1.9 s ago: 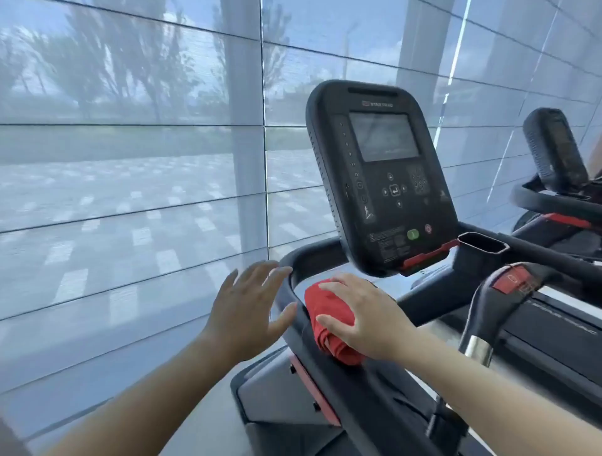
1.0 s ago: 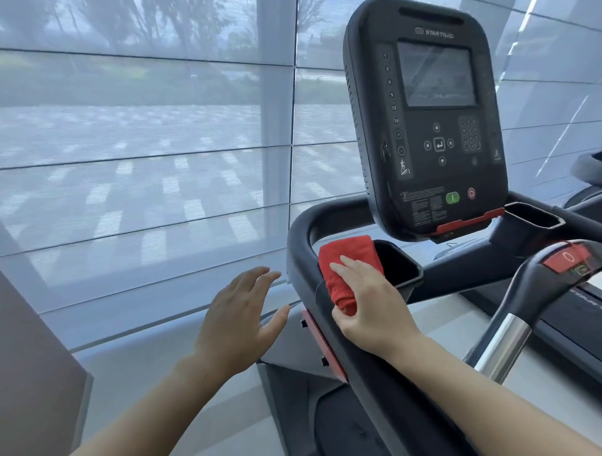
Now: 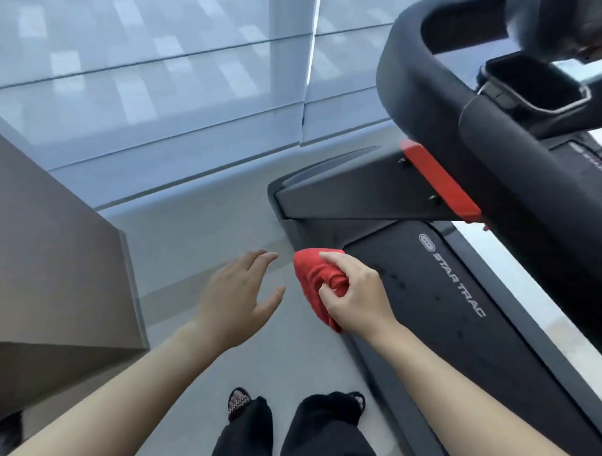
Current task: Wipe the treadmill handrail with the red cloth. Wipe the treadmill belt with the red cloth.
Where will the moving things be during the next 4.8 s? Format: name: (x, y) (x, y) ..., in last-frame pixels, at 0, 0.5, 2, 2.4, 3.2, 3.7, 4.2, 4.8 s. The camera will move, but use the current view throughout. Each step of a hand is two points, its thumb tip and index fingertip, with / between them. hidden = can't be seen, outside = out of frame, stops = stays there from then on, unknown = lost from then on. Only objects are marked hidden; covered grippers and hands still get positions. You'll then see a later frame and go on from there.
red cloth: (320, 282) (359, 296) (372, 282) (375, 278) (373, 271) (367, 266) (361, 256) (377, 262)
left hand: (283, 282)/(275, 251) (338, 288)/(336, 270) (360, 270)/(361, 261) (358, 263)/(362, 255) (349, 247)/(355, 237) (348, 247)/(355, 238) (345, 244)/(350, 238) (362, 243)/(369, 234)
right hand: (324, 286)/(318, 256) (361, 298)/(356, 281) (362, 283)/(368, 268) (362, 284)/(369, 268) (361, 267)/(373, 255) (353, 268)/(366, 256) (351, 251)/(363, 240) (369, 252)/(383, 248)

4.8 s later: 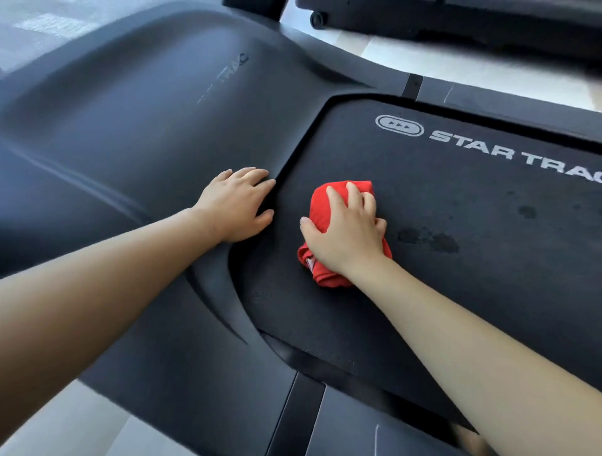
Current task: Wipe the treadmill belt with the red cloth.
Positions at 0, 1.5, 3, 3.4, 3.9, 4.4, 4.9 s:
red cloth: (342, 231) (342, 185) (393, 156) (395, 165) (391, 147) (380, 118) (412, 196)
left hand: (272, 209)/(273, 177) (293, 160)/(299, 131) (348, 174)/(350, 155) (349, 175)/(350, 156) (345, 151)/(342, 132) (357, 142)/(355, 122) (359, 169)/(351, 147)
right hand: (306, 218)/(332, 186) (319, 173)/(336, 144) (372, 148)/(385, 121) (376, 156)/(385, 130) (370, 140)/(379, 115) (365, 110)/(370, 89) (396, 193)/(401, 161)

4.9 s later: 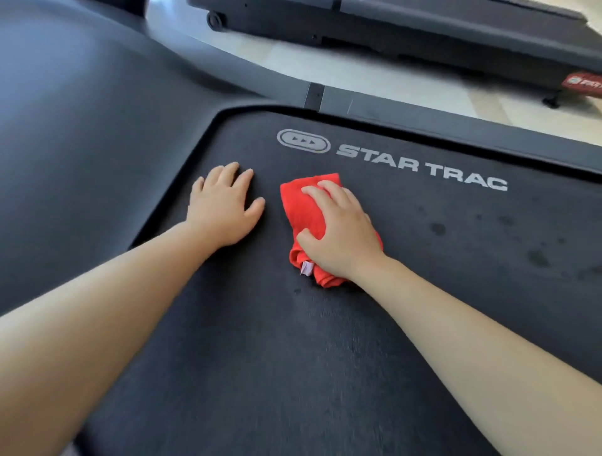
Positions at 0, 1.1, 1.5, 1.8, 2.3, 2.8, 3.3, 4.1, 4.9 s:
red cloth: (322, 228) (329, 305) (396, 423) (380, 323) (399, 291) (362, 190) (350, 153) (461, 341) (463, 301)
left hand: (260, 199)/(249, 171) (245, 340)/(243, 289) (298, 337)/(303, 288) (302, 344)/(306, 288) (329, 271)/(329, 230) (320, 168)/(310, 145) (317, 157)/(310, 140) (377, 312)/(370, 268) (400, 291)/(387, 250)
right hand: (303, 227)/(305, 187) (294, 299)/(311, 244) (372, 435)/(374, 350) (352, 311)/(368, 261) (374, 279)/(389, 233) (340, 179)/(351, 146) (333, 146)/(343, 117) (437, 330)/(458, 280) (437, 292)/(448, 245)

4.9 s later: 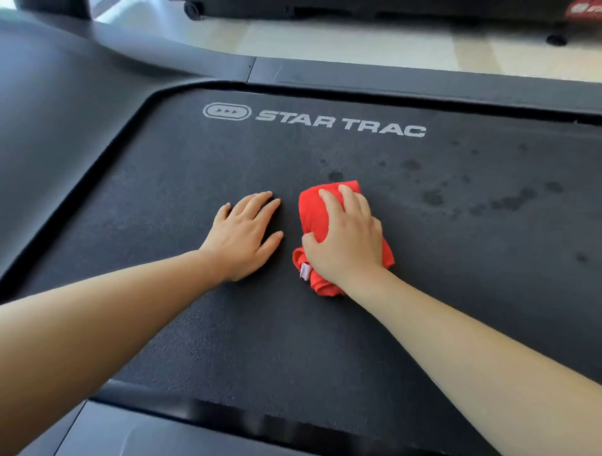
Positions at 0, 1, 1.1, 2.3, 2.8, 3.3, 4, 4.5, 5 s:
red cloth: (337, 237) (321, 131) (320, 127) (375, 141) (364, 130) (371, 205) (341, 262) (344, 264) (421, 269)
left hand: (280, 231)/(276, 198) (280, 138)/(283, 120) (281, 138)/(284, 120) (325, 144)/(328, 125) (326, 143)/(329, 126) (318, 153)/(322, 134) (273, 232)/(283, 205) (273, 236)/(281, 207) (349, 255)/(358, 222)
right hand: (309, 229)/(325, 188) (300, 122)/(314, 95) (299, 118)/(311, 91) (355, 129)/(370, 104) (345, 121)/(356, 96) (352, 200)/(364, 164) (317, 257)/(338, 214) (317, 254)/(343, 213) (399, 258)/(418, 216)

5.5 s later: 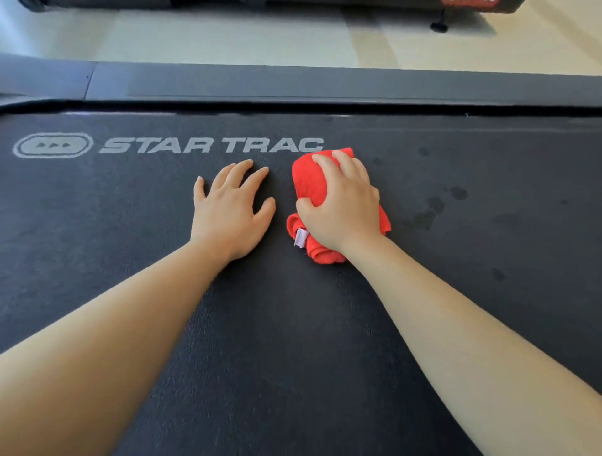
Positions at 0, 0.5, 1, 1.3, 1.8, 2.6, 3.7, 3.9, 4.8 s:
red cloth: (331, 205) (328, 181) (338, 194) (362, 208) (333, 141) (413, 267) (402, 336) (426, 370) (501, 291)
left hand: (269, 196)/(264, 166) (270, 198)/(264, 166) (268, 201)/(268, 172) (293, 192)/(290, 163) (295, 177)/(289, 150) (317, 227)/(301, 193) (337, 440)/(318, 363) (339, 447)/(317, 362) (405, 286)/(387, 241)
right hand: (302, 195)/(316, 155) (300, 182)/(308, 139) (310, 188)/(320, 146) (342, 204)/(342, 161) (311, 135)/(312, 102) (389, 266)/(388, 214) (368, 345)/(370, 279) (394, 382)/(388, 307) (471, 282)/(480, 233)

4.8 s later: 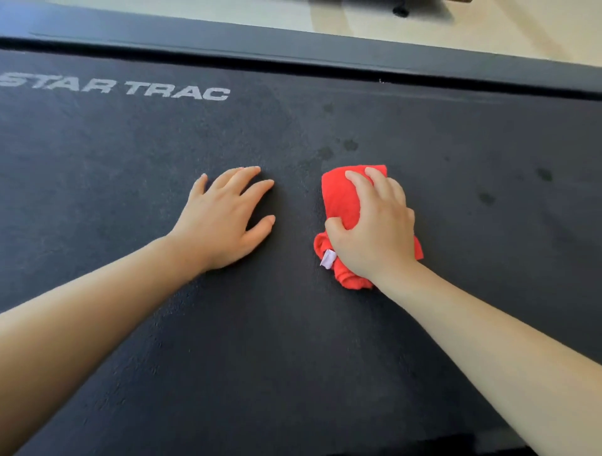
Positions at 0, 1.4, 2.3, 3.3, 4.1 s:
red cloth: (361, 226) (320, 119) (376, 266) (374, 226) (511, 306)
left hand: (271, 216)/(268, 180) (256, 120)/(241, 95) (313, 281)/(306, 240) (316, 275)/(313, 237) (386, 304)/(337, 253)
right hand: (334, 216)/(349, 173) (305, 115)/(307, 82) (358, 263)/(362, 211) (356, 232)/(350, 183) (512, 323)/(474, 265)

